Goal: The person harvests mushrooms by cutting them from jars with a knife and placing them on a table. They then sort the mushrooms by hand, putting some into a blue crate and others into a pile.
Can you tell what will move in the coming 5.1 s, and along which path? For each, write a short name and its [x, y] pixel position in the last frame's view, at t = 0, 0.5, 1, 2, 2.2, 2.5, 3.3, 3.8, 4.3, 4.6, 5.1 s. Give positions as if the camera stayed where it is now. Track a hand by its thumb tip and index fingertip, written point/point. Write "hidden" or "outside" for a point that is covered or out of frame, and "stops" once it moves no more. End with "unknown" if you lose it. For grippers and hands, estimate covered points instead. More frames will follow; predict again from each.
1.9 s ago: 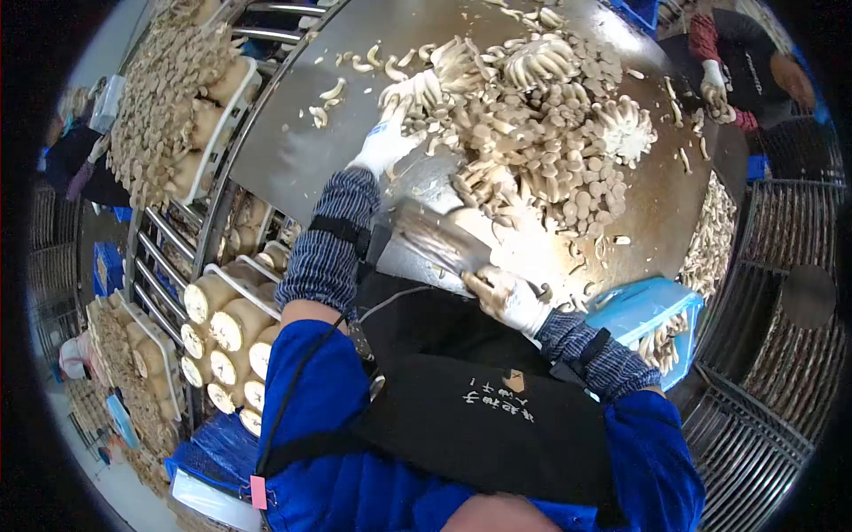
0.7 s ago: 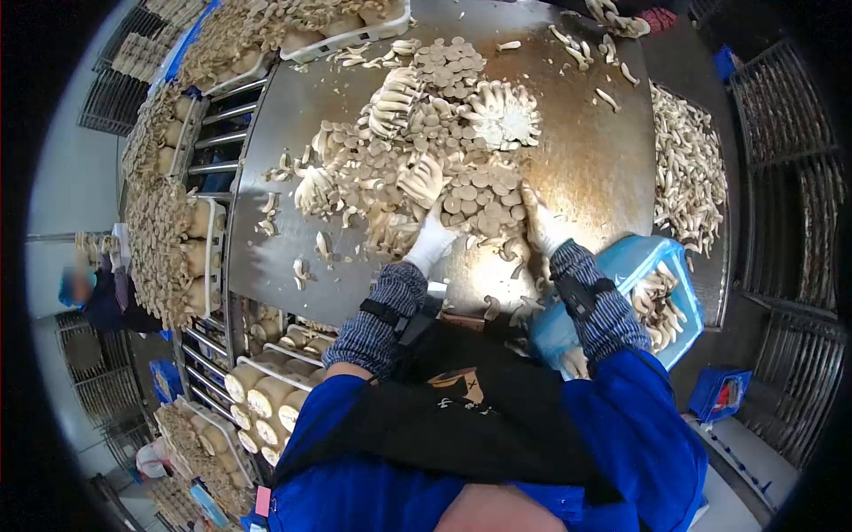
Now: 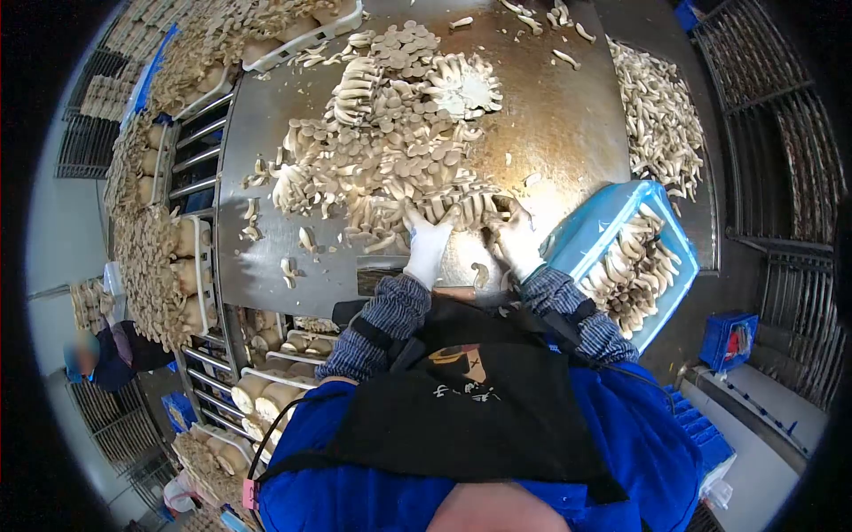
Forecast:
large brown-capped mushroom cluster: [463, 209] [462, 192] [464, 193] [454, 262] stops
handful of loose mushrooms: hidden hidden hidden hidden hidden hidden [462, 188] [469, 184] [672, 275] [670, 346] [684, 346]
handful of loose mushrooms: hidden hidden hidden hidden hidden hidden hidden [444, 188] [468, 194] [453, 171] [594, 230]
left hand: [453, 210]/[407, 201] [437, 189]/[439, 191] [433, 191]/[441, 193] [450, 242]/[446, 232] [450, 213]/[444, 201] [464, 198]/[448, 170] [445, 193]/[437, 176] [469, 218]/[448, 192] [471, 209]/[468, 197] [462, 177]/[465, 165] [603, 238]/[597, 217]
right hand: [487, 215]/[492, 203] [476, 217]/[483, 198] [505, 239]/[500, 224] [673, 262]/[686, 254] [531, 200]/[541, 162] [515, 217]/[501, 165] [462, 204]/[450, 183] [465, 188]/[465, 181] [667, 274]/[675, 267] [672, 338]/[669, 340] [689, 339]/[696, 334]

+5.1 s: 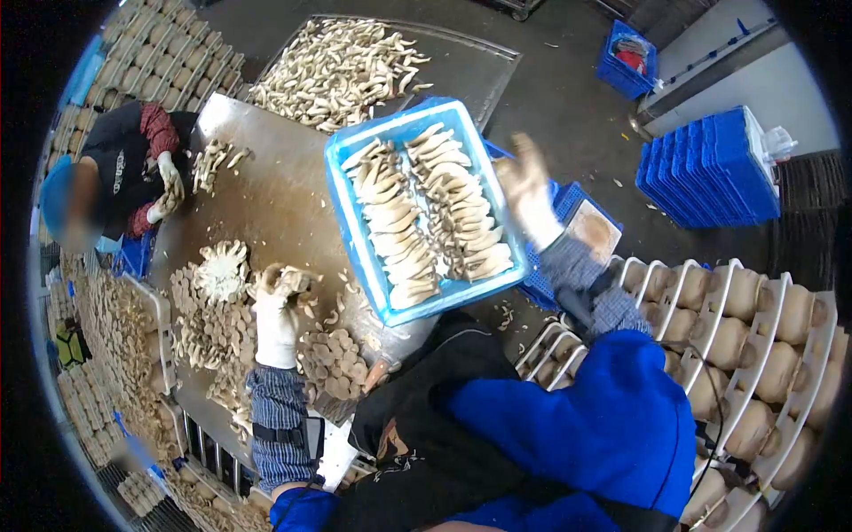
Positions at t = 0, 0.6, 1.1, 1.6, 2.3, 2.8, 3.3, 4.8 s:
large brown-capped mushroom cluster: [333, 363] [333, 363] [333, 363] [323, 364] [287, 308] [243, 374] [257, 373] [316, 355]
handful of loose mushrooms: [513, 170] [546, 185] [394, 213] hidden hidden hidden hidden hidden
handful of loose mushrooms: [286, 279] [413, 298] hidden hidden hidden hidden hidden hidden
left hand: [290, 277]/[284, 265] [421, 302]/[435, 268] [328, 408]/[320, 397] [344, 380]/[302, 374] [290, 372]/[284, 371] [231, 402]/[213, 385] [261, 393]/[243, 381] [317, 375]/[315, 350]
right hand: [498, 165]/[513, 142] [545, 176]/[545, 174] [384, 218]/[380, 184] [328, 374]/[297, 366] [269, 299]/[259, 283] [250, 388]/[222, 363] [259, 403]/[242, 367] [399, 323]/[390, 291]

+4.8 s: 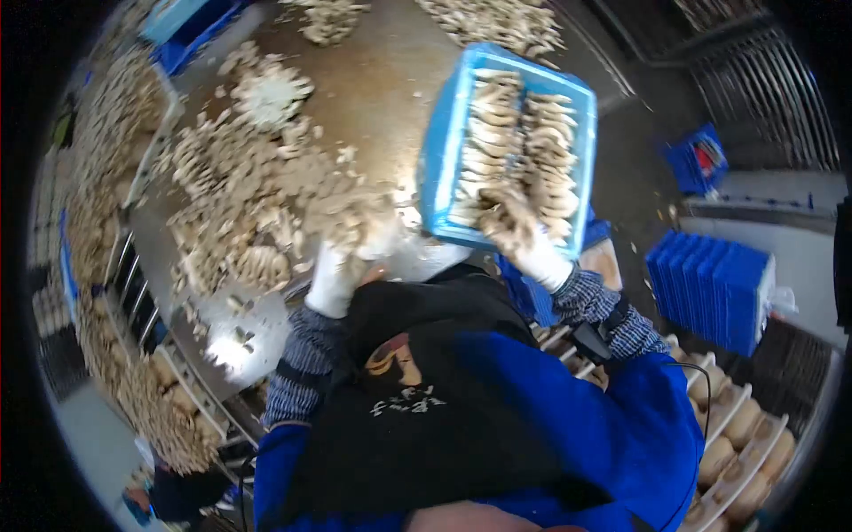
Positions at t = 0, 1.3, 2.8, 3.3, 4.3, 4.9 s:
large brown-capped mushroom cluster: [353, 219] [302, 212] [294, 232] [290, 230] hidden hidden
left hand: [354, 237]/[362, 211] [283, 214]/[283, 196] [295, 228]/[297, 223] [276, 231]/[271, 225] [310, 198]/[277, 183] [299, 193]/[265, 179]
right hand: [482, 228]/[485, 195] [299, 177]/[298, 158] [565, 111]/[571, 90] [520, 96]/[519, 80] [307, 163]/[320, 162] [302, 181]/[308, 161]

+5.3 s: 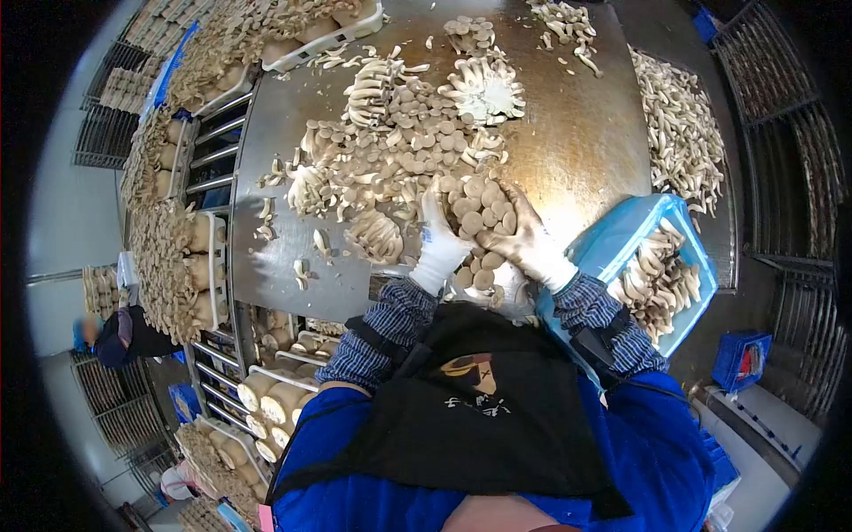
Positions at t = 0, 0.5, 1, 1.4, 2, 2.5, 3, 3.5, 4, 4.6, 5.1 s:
brown-capped mushroom cluster: [479, 209] [462, 212] [464, 211] [436, 218] [449, 219] [460, 234] [438, 194] [440, 211] [446, 218] [446, 217] [452, 226]
small mushroom bunch: hidden hidden [514, 217] [504, 245] [510, 243] [507, 246] [510, 226] [617, 287] [659, 251] [666, 252] hidden
left hand: [488, 230]/[436, 178] [440, 199]/[445, 188] [489, 250]/[474, 202] [451, 244]/[444, 198] [477, 269]/[448, 202] [477, 279]/[453, 198] [454, 225]/[446, 194] [434, 219]/[442, 203] [444, 228]/[451, 214] [447, 229]/[449, 215] [450, 235]/[461, 227]
right hand: [484, 230]/[503, 179] [500, 232]/[509, 207] [493, 229]/[500, 197] [505, 235]/[500, 216] [490, 253]/[488, 216] [480, 259]/[469, 217] [500, 228]/[499, 203] [630, 281]/[624, 275] [675, 247]/[675, 240] [657, 263]/[668, 250] [634, 288]/[651, 269]

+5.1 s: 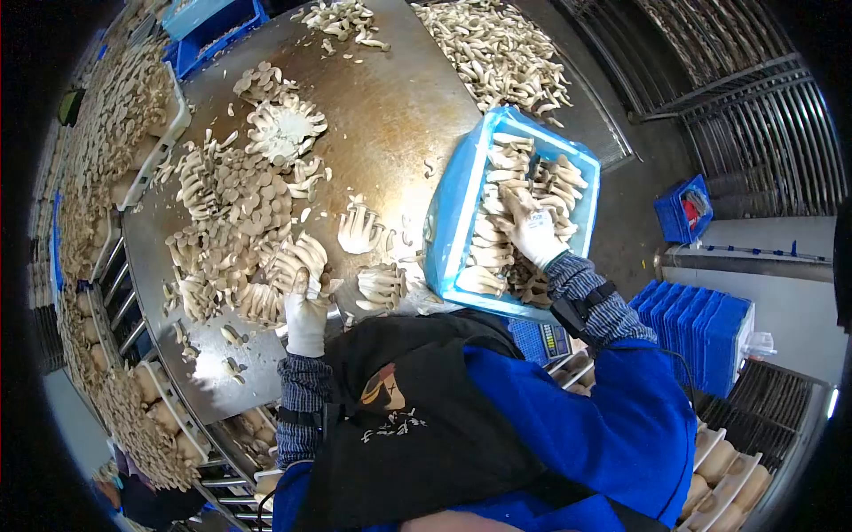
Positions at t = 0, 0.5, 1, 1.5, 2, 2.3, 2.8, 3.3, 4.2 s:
brown-capped mushroom cluster: [297, 263] [295, 262] [290, 266] [292, 264] [294, 272] [281, 269] [280, 197] [301, 170] [341, 182]
left hand: [298, 272]/[307, 260] [297, 274]/[299, 260] [293, 276]/[297, 262] [296, 274]/[297, 263] [310, 282]/[297, 266] [298, 276]/[285, 262] [306, 208]/[290, 193] [325, 178]/[311, 164] [346, 192]/[328, 174]
right hand: [498, 215]/[505, 188] [499, 198]/[505, 172] [525, 184]/[522, 179] [489, 182]/[502, 155] [436, 199]/[444, 164] [318, 260]/[312, 233] [307, 196]/[305, 190] [349, 158]/[352, 152] [353, 175]/[351, 170]

